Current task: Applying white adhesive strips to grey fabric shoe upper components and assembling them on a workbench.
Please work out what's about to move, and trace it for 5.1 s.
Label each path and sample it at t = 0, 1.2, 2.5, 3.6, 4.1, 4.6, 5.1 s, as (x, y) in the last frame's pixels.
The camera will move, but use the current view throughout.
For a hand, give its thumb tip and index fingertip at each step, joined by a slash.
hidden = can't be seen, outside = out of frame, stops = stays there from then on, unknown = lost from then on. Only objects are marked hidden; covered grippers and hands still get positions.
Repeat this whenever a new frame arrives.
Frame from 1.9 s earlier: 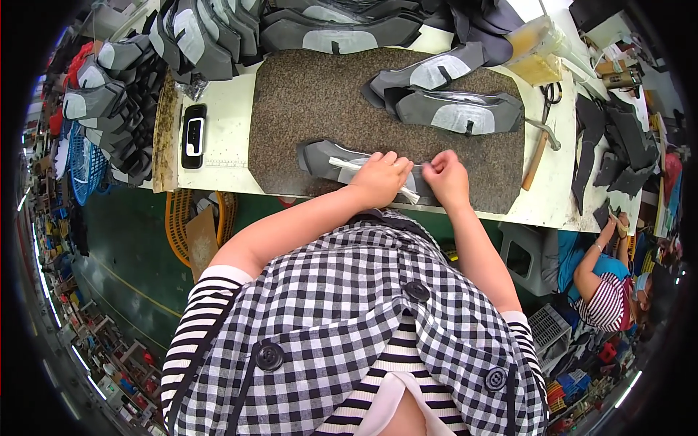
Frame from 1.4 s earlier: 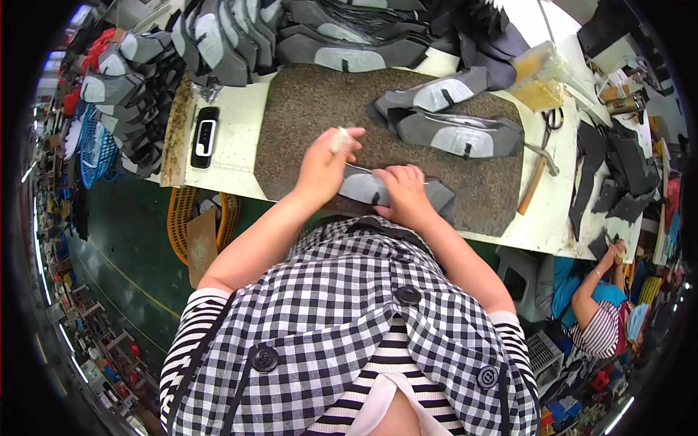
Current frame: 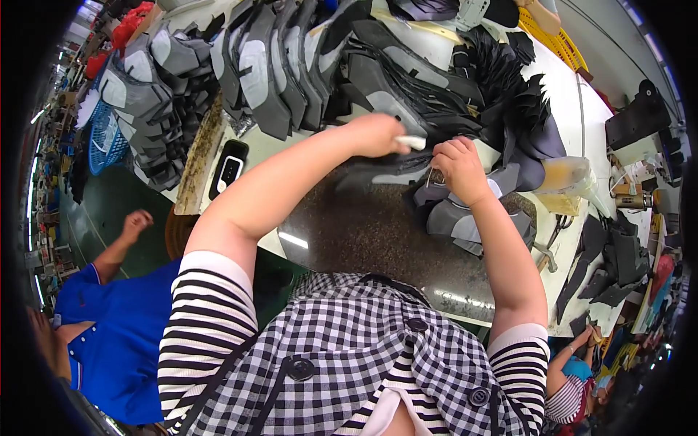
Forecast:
bundle of white adhesive strips: (406, 142) (366, 240) (336, 188) (335, 274) (340, 275) (338, 277) (388, 287)
grey shoe upper with pale patch: (387, 172) (358, 278) (390, 264) (399, 267) (398, 267) (394, 267) (387, 267)
left hand: (405, 151)/(401, 144) (371, 266)/(371, 258) (338, 194)/(348, 188) (361, 269)/(369, 250) (358, 271)/(369, 250) (357, 271)/(374, 249) (404, 284)/(423, 266)
right hand: (440, 165)/(438, 164) (395, 277)/(392, 272) (425, 273)/(425, 271) (380, 254)/(385, 251) (381, 254)/(383, 251) (437, 279)/(439, 279) (436, 271)/(439, 273)

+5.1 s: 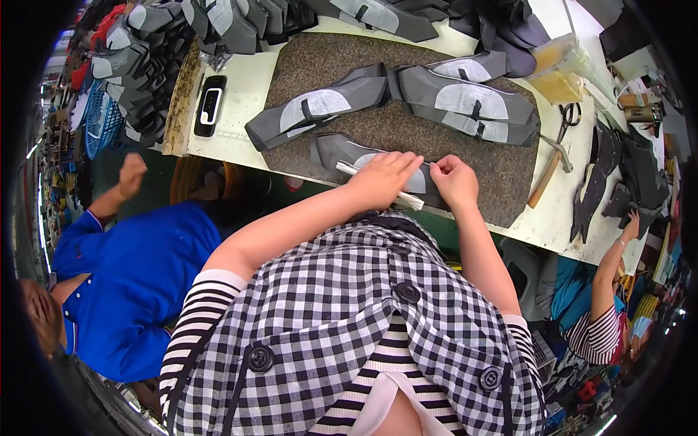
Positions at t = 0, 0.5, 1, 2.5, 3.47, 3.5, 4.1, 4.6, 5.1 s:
bundle of white adhesive strips: (380, 185) (381, 176) (311, 120) (205, 113) (310, 145) (310, 146) (343, 130) (317, 188) (328, 187)
grey shoe upper with pale patch: (382, 174) (380, 167) (398, 164) (479, 97) stops
grey shoe upper with pale patch: (313, 108) (313, 108) (308, 109) (350, 150) (391, 173) (392, 172) (380, 176) (391, 174) (390, 173)
grey shoe upper with pale patch: hidden hidden hidden (265, 114) (289, 89) stops
left hand: (398, 181)/(415, 157) (406, 177)/(434, 156) (329, 119)/(326, 85) (213, 87)/(216, 93) (340, 148)/(336, 133) (340, 146)/(335, 133) (356, 136)/(366, 150) (337, 181)/(345, 164) (349, 181)/(356, 156)
right hand: (433, 167)/(438, 170) (455, 152)/(461, 155) (408, 188)/(401, 143) (406, 148)/(407, 141) (444, 167)/(449, 157) (440, 162)/(445, 152) (380, 130)/(370, 129) (408, 150)/(403, 141) (367, 148)/(372, 148)

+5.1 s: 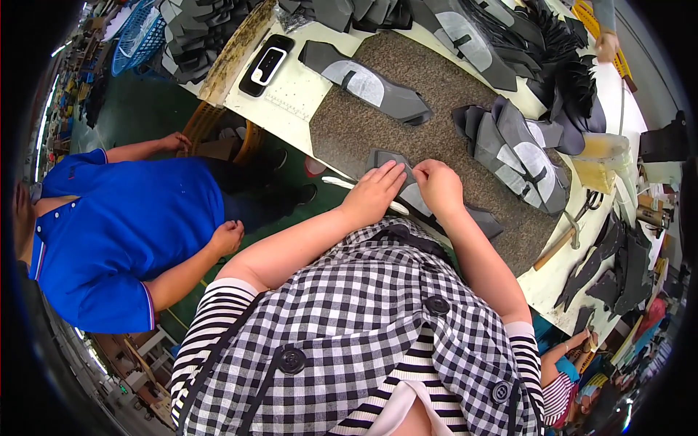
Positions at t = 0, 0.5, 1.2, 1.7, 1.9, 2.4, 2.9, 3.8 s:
bundle of white adhesive strips: (365, 193) (370, 192) (368, 186) (396, 196) (422, 205) (425, 207) (374, 125) (366, 159)
grey shoe upper with pale patch: (430, 201) (431, 201) (431, 204) (427, 202) (418, 197) (426, 197) (426, 207) (526, 159)
grey shoe upper with pale patch: (359, 83) (359, 83) (359, 83) (359, 83) (359, 83) (359, 83) (361, 83) (368, 150)
left hand: (388, 194)/(403, 173) (391, 195)/(406, 174) (389, 194)/(415, 172) (420, 207)/(444, 192) (444, 222)/(464, 208) (445, 220)/(470, 205) (397, 124)/(410, 105) (395, 166)/(393, 152)
right hand: (417, 170)/(420, 171) (421, 173)/(422, 173) (474, 214)/(475, 216) (469, 213)/(472, 216) (468, 212)/(474, 215) (502, 214)/(506, 212) (473, 221)/(484, 208) (551, 184)/(559, 168)

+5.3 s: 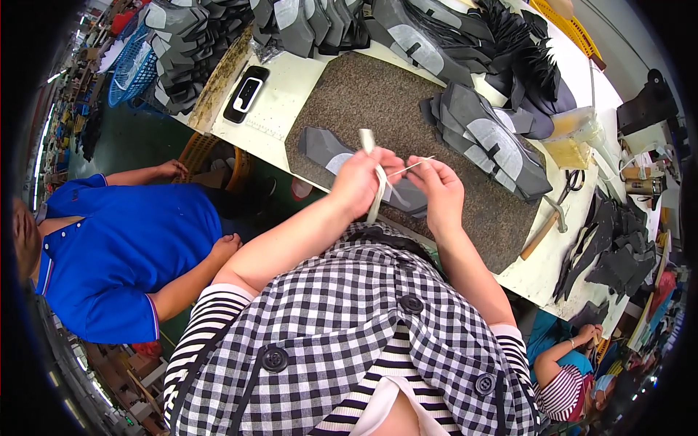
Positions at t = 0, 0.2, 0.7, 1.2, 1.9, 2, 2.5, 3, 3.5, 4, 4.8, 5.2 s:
bundle of white adhesive strips: (375, 174) (308, 175) (375, 184) (298, 178) (315, 175) (316, 172) (312, 169) (350, 186) (352, 187) (358, 189) (387, 98) (406, 49)
grey shoe upper with pale patch: (354, 169) (354, 169) (354, 169) (354, 169) (344, 164) (345, 165) (354, 167) (354, 167) (354, 167) (355, 166) (498, 136) (504, 130)
single thin white adhesive strip: (408, 168) (288, 152) (360, 172) (354, 161) (348, 150) (349, 150) (376, 164) (381, 169) (376, 166) hidden hidden hidden
left hand: (375, 147)/(388, 151) (301, 131)/(309, 134) (369, 148)/(382, 152) (315, 171)/(319, 165) (330, 167)/(341, 146) (331, 167)/(342, 148) (328, 167)/(345, 146) (363, 185)/(382, 167) (375, 191)/(393, 173) (383, 192)/(406, 178) (401, 97)/(408, 86) (427, 61)/(438, 56)
right hand: (424, 163)/(420, 159) (475, 172)/(467, 169) (372, 184)/(371, 169) (416, 187)/(418, 191) (353, 152)/(358, 153) (356, 153)/(360, 155) (410, 180)/(414, 184) (405, 185)/(410, 188) (408, 187)/(412, 190) (426, 189)/(437, 179) (479, 179)/(493, 153) (483, 165)/(482, 137)

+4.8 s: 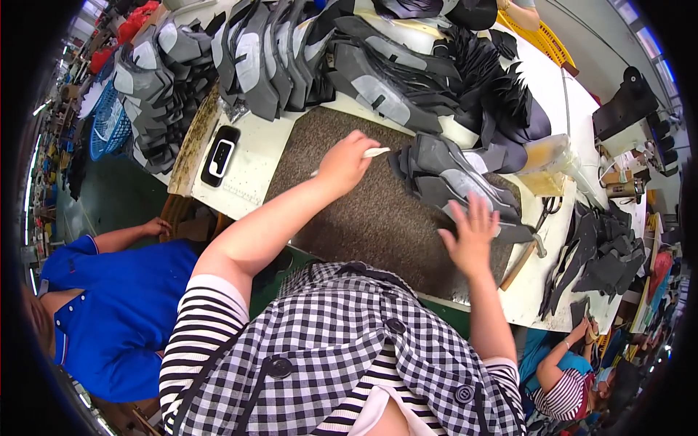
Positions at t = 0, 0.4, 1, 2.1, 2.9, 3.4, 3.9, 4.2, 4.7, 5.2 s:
bundle of white adhesive strips: (354, 158) (371, 100) (309, 201) (272, 249) (193, 214) (201, 238) (198, 224) (201, 227) (216, 214) (228, 206)
stack of grey shoe uppers: (393, 78) (392, 75) (348, 155) (270, 161) stops
grey shoe upper with pale patch: hidden hidden hidden (340, 253) (303, 204) (292, 206) (281, 205) (287, 201) (319, 196) (319, 207)
left hand: (369, 155)/(375, 143) (392, 111)/(404, 103) (326, 206)/(332, 199) (295, 248)/(293, 243) (214, 220)/(212, 209) (199, 210)/(204, 203) (200, 202)/(202, 202) (201, 210)/(205, 201) (223, 203)/(228, 191) (241, 194)/(241, 186)
right hand: (452, 226)/(463, 199) (456, 208)/(453, 183) (450, 202)/(447, 181) (378, 245)/(386, 237) (377, 151)/(373, 145) (370, 155)/(366, 150) (361, 159)/(361, 150) (363, 150)/(361, 143) (393, 153)/(391, 147) (396, 172)/(396, 165)

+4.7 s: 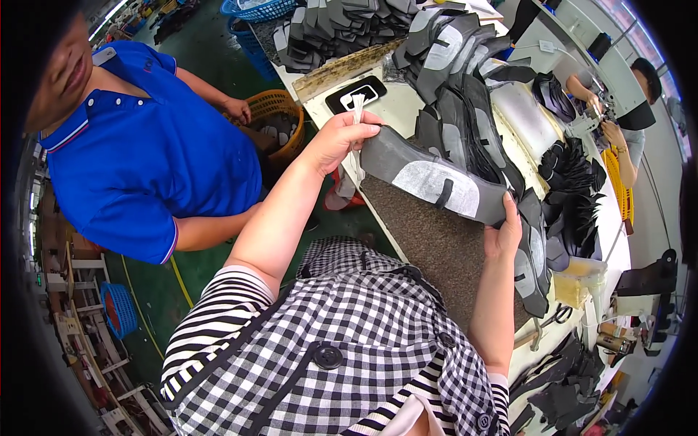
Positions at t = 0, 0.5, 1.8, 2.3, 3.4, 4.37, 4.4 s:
bundle of white adhesive strips: (357, 131) (360, 135) (397, 217) (401, 246) (422, 266) hidden hidden
grey shoe upper with pale patch: (438, 185) (427, 193) (424, 226) (424, 226) (437, 269) (466, 297) (467, 297)
single thin white adhesive strip: hidden hidden (415, 242) (443, 261) (451, 268) hidden hidden
left hand: (375, 127)/(381, 123) (382, 135)/(383, 129) (408, 217)/(414, 215) (417, 256)/(417, 255) (421, 269)/(438, 251) (533, 244)/(534, 242) (535, 243)/(536, 241)
right hand: (508, 194)/(505, 190) (501, 209)/(500, 205) (420, 256)/(421, 253) (489, 257)/(485, 254) (452, 274)/(450, 275) (440, 243)/(452, 230) (443, 247)/(454, 234)

